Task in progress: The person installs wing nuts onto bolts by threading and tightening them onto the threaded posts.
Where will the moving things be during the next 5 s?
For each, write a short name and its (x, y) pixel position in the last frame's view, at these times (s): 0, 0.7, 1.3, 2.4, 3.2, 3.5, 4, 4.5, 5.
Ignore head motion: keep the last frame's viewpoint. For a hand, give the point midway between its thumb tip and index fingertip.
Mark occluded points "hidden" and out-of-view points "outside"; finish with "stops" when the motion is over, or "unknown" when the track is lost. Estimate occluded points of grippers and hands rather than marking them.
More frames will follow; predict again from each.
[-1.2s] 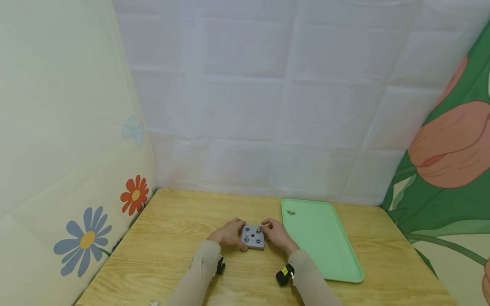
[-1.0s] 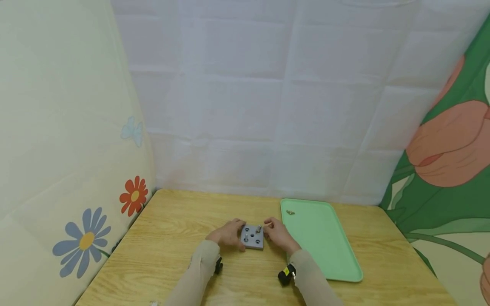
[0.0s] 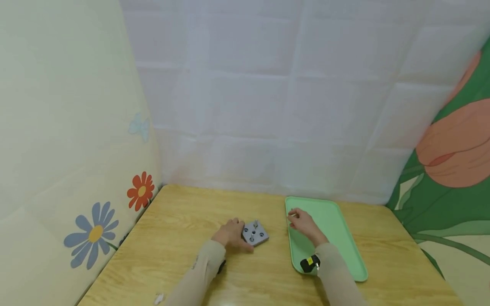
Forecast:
metal wing nut: (295, 210) (295, 210) (295, 210) (294, 210) (295, 213) (289, 213) (281, 213) (273, 214) (265, 221)
right hand: (291, 217) (304, 218) (304, 218) (298, 213) (296, 216) (292, 215) (283, 216) (277, 217) (268, 226)

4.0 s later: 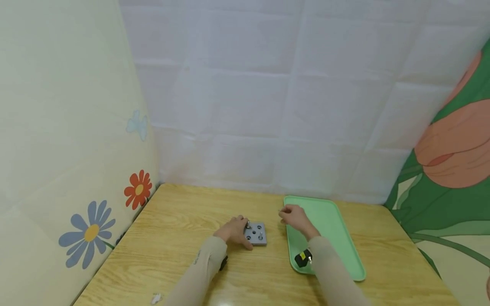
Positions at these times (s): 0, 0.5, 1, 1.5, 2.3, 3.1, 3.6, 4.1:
metal wing nut: (280, 212) (272, 214) (264, 221) (260, 228) stops
right hand: (282, 216) (276, 217) (267, 226) (263, 232) stops

